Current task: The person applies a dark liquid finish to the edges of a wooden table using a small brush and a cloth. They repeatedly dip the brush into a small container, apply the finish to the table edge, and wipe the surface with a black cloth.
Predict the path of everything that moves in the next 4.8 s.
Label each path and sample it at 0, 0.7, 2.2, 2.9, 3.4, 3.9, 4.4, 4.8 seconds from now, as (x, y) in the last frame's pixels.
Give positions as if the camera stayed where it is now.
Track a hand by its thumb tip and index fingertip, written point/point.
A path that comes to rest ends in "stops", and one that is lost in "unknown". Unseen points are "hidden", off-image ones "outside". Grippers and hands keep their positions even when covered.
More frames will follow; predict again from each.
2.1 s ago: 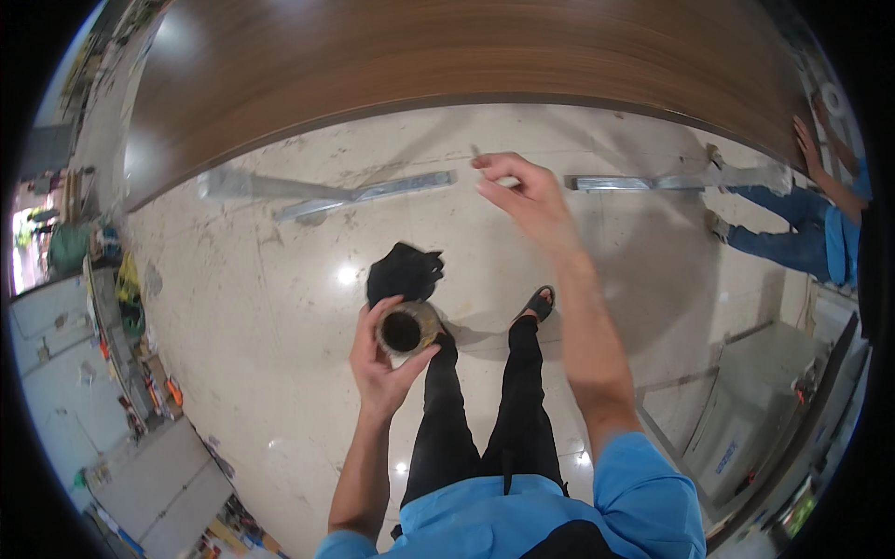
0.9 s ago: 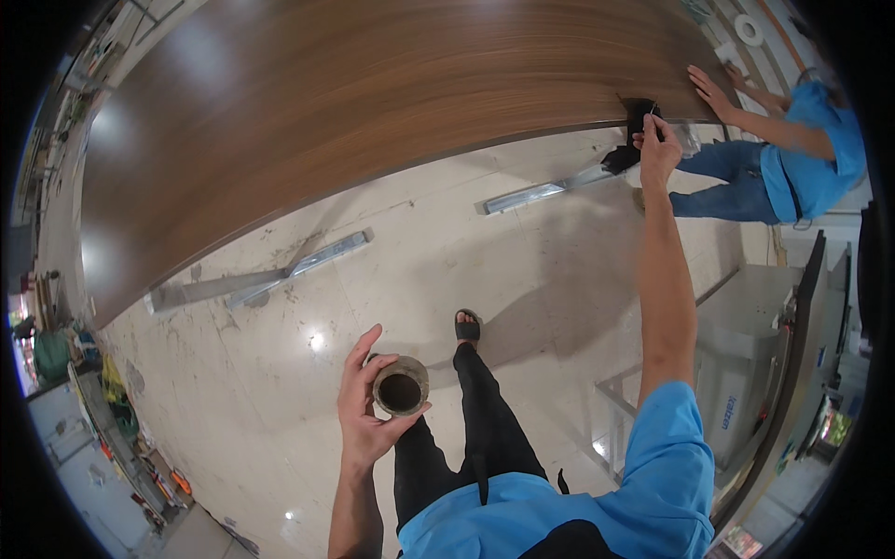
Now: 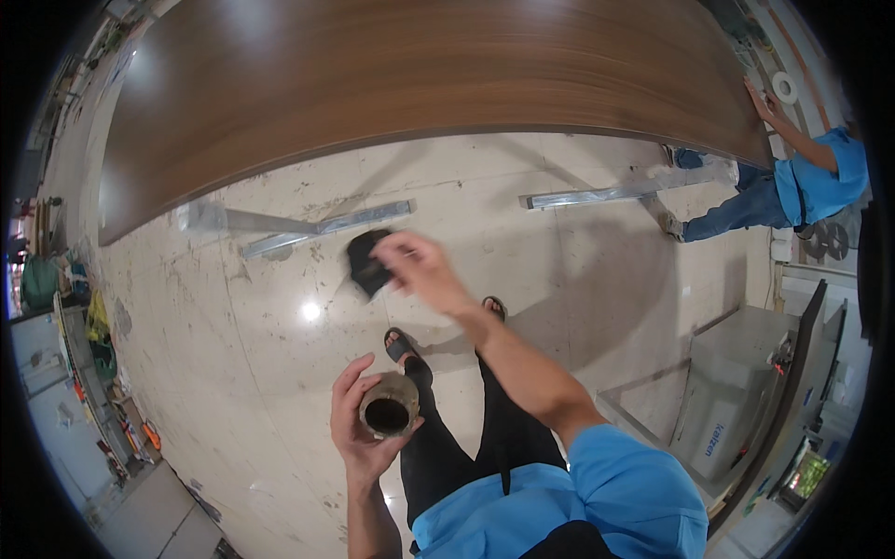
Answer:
small round jar of dark finish: (389, 407) (433, 354) (314, 302) (310, 303) (305, 297) (265, 311) (268, 320) (271, 323)
small thin brush: hidden (440, 279) (342, 311) (319, 315) (316, 306) (435, 165) (430, 148) (428, 147)
black cloth: (369, 261) (424, 290) (353, 326) (342, 302) (344, 310) (415, 185) (420, 167) (421, 167)
left hand: (427, 420)/(375, 374) (448, 384)/(439, 323) (330, 320)/(298, 273) (321, 320)/(292, 274) (320, 316)/(290, 270) (289, 327)/(256, 283) (291, 337)/(258, 292) (296, 341)/(263, 297)
right hand: (384, 252)/(375, 253) (457, 294)/(452, 294) (358, 324)/(359, 318) (336, 321)/(334, 314) (342, 317)/(342, 310) (432, 187)/(434, 183) (434, 161)/(436, 156) (437, 164)/(438, 160)

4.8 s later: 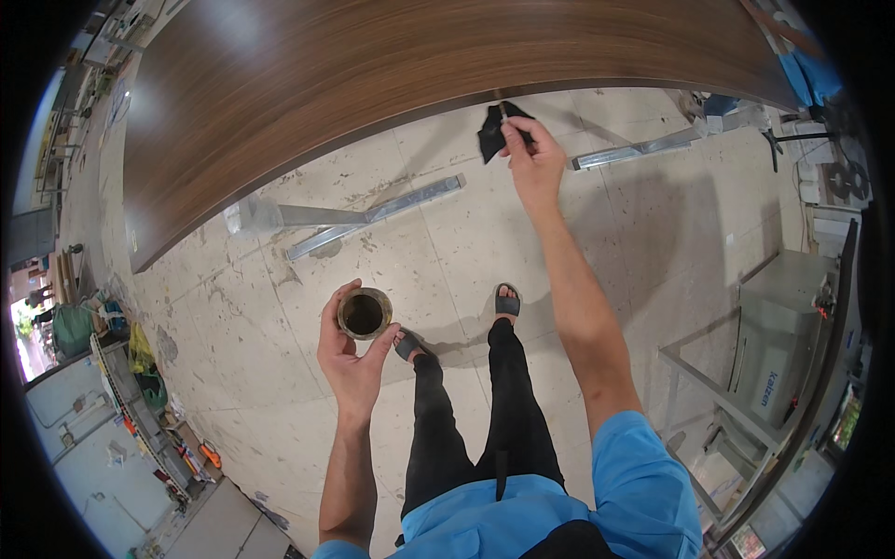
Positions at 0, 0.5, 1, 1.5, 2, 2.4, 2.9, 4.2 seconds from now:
small round jar of dark finish: (365, 313) (365, 320) (357, 329) (342, 338) (327, 349) (317, 357) (310, 361) (365, 334)
small thin brush: (502, 109) (499, 118) (496, 106) (471, 110) hidden hidden hidden (543, 100)
black cloth: (498, 130) (479, 138) (477, 142) (456, 150) (425, 153) (396, 162) (366, 178) (516, 147)
left hand: (397, 327)/(351, 285) (397, 335)/(350, 292) (389, 345)/(340, 299) (375, 353)/(327, 311) (359, 361)/(311, 322) (349, 369)/(300, 331) (342, 372)/(295, 334) (400, 349)/(350, 303)
right hand: (515, 125)/(514, 121) (503, 128)/(504, 122) (483, 126)/(483, 122) (457, 132)/(461, 129) (404, 145)/(407, 141) (376, 159)/(381, 151) (345, 176)/(348, 171) (530, 123)/(531, 119)

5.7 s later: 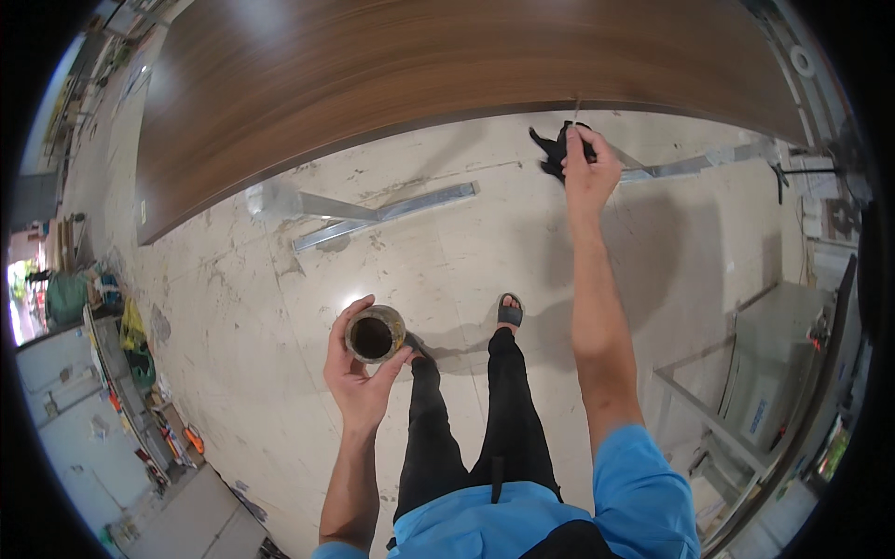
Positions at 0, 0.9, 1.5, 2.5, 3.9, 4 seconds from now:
small round jar of dark finish: (375, 334) (273, 365) (257, 312) (245, 306) (231, 335) (231, 336)
small thin brush: (576, 113) (369, 227) (246, 318) (301, 267) hidden hidden
black cloth: (558, 148) (366, 195) (267, 318) (289, 285) (350, 185) (338, 193)
left hand: (408, 351)/(362, 302) (300, 382)/(260, 346) (278, 325)/(242, 292) (259, 325)/(239, 287) (250, 354)/(226, 311) (250, 354)/(226, 311)
right hand: (558, 132)/(557, 127) (359, 176)/(361, 173) (269, 324)/(262, 316) (304, 281)/(307, 277) (341, 183)/(343, 176) (324, 190)/(326, 183)

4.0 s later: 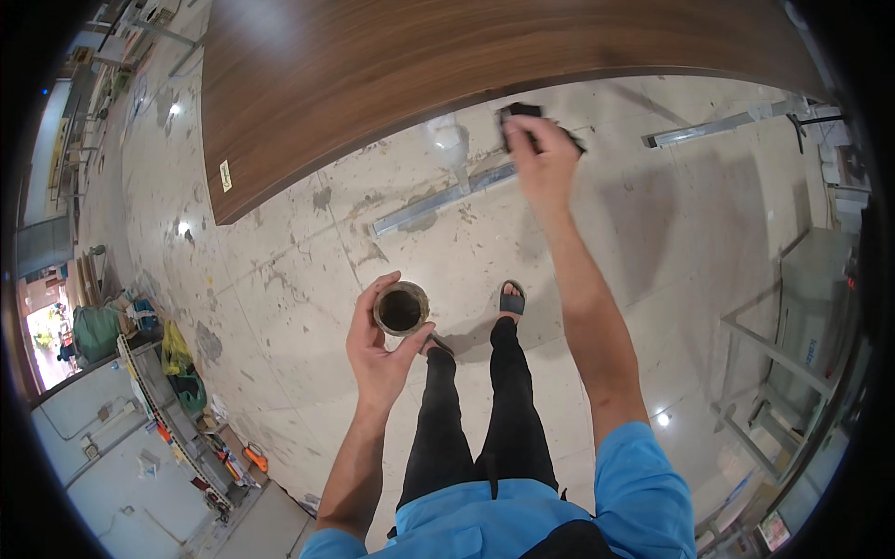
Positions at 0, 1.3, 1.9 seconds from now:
small round jar of dark finish: (401, 309) (362, 327) (326, 340)
small thin brush: hidden (390, 152) (441, 117)
black cloth: (529, 129) (425, 171) (419, 157)
left hand: (432, 327)/(391, 277) (393, 343)/(348, 297) (357, 354)/(314, 313)
right hand: (512, 125)/(512, 119) (405, 167)/(406, 161) (431, 146)/(432, 143)

